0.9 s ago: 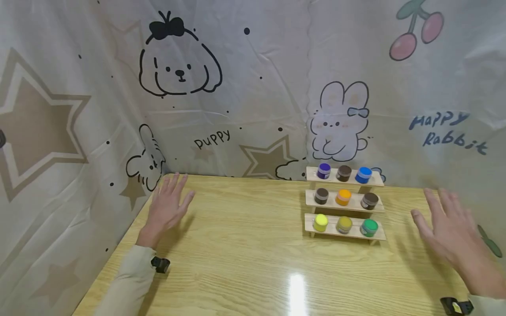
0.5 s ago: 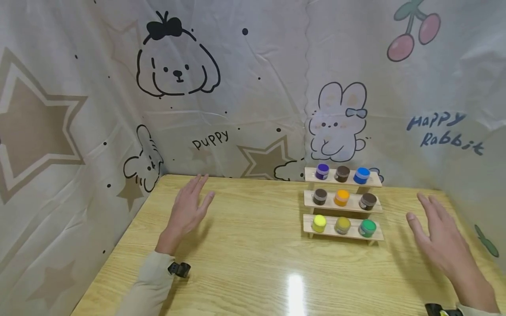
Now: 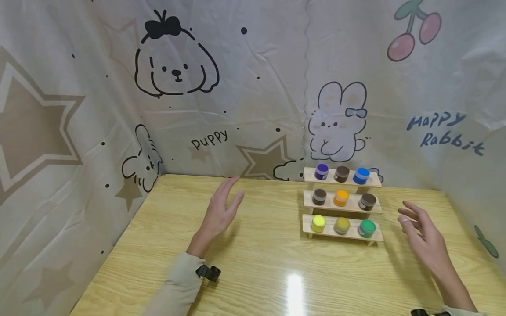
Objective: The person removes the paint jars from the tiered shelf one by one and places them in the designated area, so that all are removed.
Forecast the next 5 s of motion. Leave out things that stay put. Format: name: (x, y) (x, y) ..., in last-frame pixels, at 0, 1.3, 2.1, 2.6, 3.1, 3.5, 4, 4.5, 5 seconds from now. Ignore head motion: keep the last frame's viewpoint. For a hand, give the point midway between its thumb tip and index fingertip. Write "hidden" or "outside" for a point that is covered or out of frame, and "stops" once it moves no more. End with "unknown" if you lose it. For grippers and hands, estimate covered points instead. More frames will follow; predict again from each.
purple paint jar: (322, 171) (322, 171) (322, 171) (321, 171) (308, 169) (292, 172) (278, 181) (274, 191) (275, 197)
left hand: (242, 183) (304, 167) (321, 168) (319, 168) (308, 166) (293, 170) (278, 180) (274, 189) (275, 194)
right hand: (398, 207) (373, 224) stops

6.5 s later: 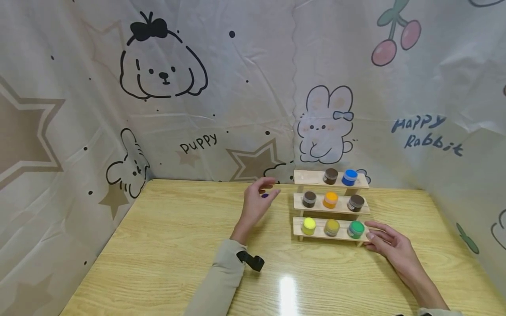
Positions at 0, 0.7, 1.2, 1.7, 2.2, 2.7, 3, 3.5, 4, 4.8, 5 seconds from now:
brown paint jar: (330, 176) (330, 176) (330, 176) (330, 176) (331, 175) (325, 176) (318, 175) (298, 177) (277, 183) (254, 189) (251, 191)
left hand: (278, 184) (303, 173) (318, 171) (327, 172) (329, 172) (324, 172) (316, 172) (298, 174) (277, 180) (253, 186) (251, 189)

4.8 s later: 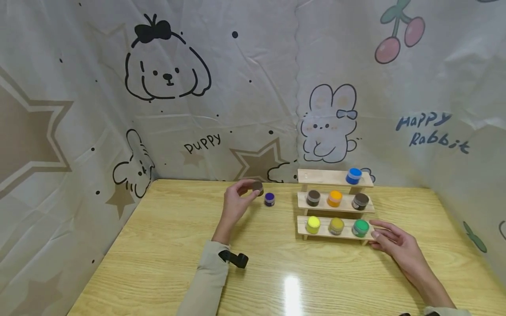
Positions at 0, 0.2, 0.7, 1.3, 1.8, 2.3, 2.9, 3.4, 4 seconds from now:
brown paint jar: (257, 188) (254, 190) (252, 199) stops
left hand: (257, 185) (254, 188) (252, 196) (251, 194) (264, 186) (290, 182) (317, 174) (339, 168) (351, 166)

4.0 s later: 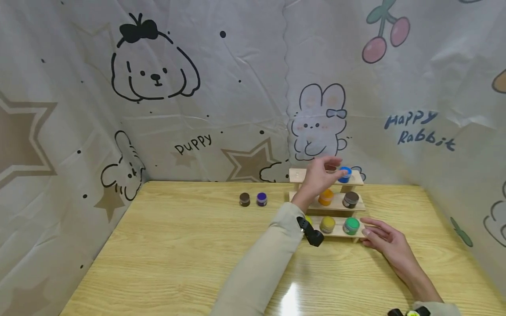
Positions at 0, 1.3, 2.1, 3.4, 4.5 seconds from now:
blue paint jar: (345, 175) (330, 169) (294, 181) (232, 192) (227, 198)
left hand: (341, 165) (329, 168) (295, 178) (233, 188) (227, 195)

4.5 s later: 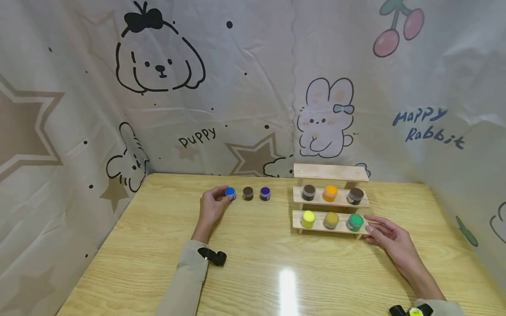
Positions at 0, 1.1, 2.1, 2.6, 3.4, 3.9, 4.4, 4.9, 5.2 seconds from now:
dark gray-brown paint jar: (308, 192) (308, 192) (308, 192) (308, 192) (308, 192) (302, 193) (289, 197) (272, 200) (267, 204)
left hand: (231, 190) (246, 181) (288, 190) (299, 190) (308, 188) (302, 191) (290, 194) (272, 198) (268, 201)

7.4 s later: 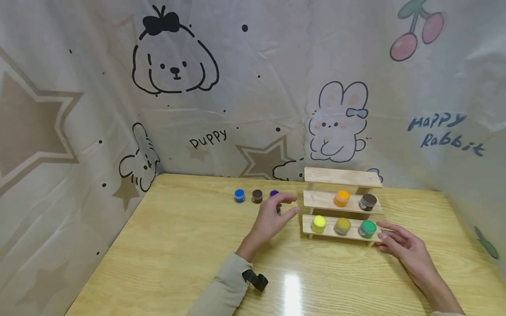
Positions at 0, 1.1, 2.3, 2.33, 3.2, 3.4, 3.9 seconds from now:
orange paint jar: (342, 198) (342, 198) (342, 198) (342, 198) (331, 203) (325, 204) (309, 209)
left hand: (297, 201) (335, 196) (341, 194) (341, 194) (331, 200) (325, 202) (309, 205)

